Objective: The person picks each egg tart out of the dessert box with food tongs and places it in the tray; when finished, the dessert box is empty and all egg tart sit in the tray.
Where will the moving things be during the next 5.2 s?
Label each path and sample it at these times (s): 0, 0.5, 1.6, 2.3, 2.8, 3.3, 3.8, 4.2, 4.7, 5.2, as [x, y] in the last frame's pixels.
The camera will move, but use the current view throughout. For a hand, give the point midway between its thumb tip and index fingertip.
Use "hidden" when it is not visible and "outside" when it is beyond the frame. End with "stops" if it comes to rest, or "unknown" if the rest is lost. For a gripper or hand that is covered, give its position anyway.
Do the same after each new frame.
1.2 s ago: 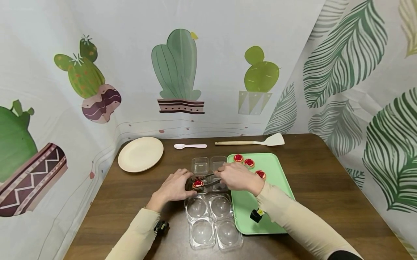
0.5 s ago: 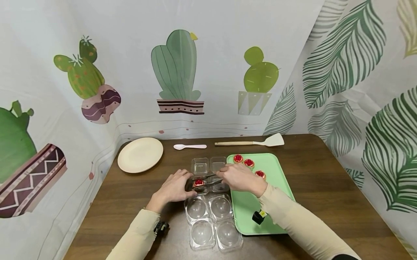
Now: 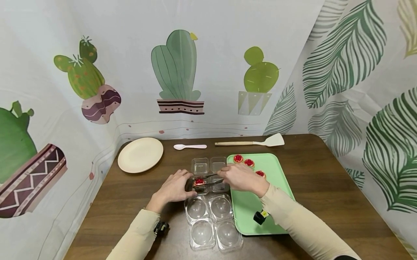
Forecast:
metal food tongs: [214, 178] [217, 177] [230, 171] [243, 170] [253, 171] [258, 176] [259, 178] [260, 179] [267, 174] [283, 171]
egg tart with red topping: [199, 182] [201, 179] [214, 170] [226, 168] [235, 169] [241, 175] [241, 177] stops
right hand: [222, 179] [223, 177] [239, 171] [252, 172] [261, 174] [266, 180] [267, 182] [268, 182] [274, 178] [289, 174]

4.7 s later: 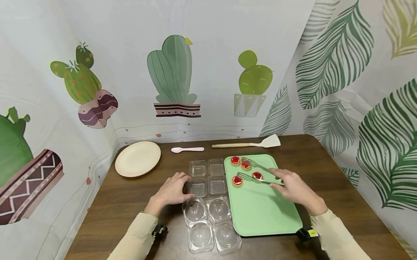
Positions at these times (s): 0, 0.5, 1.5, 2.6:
metal food tongs: [264, 175] [279, 171] [300, 179] [301, 181]
right hand: [271, 178] [285, 174] [305, 178] [307, 183]

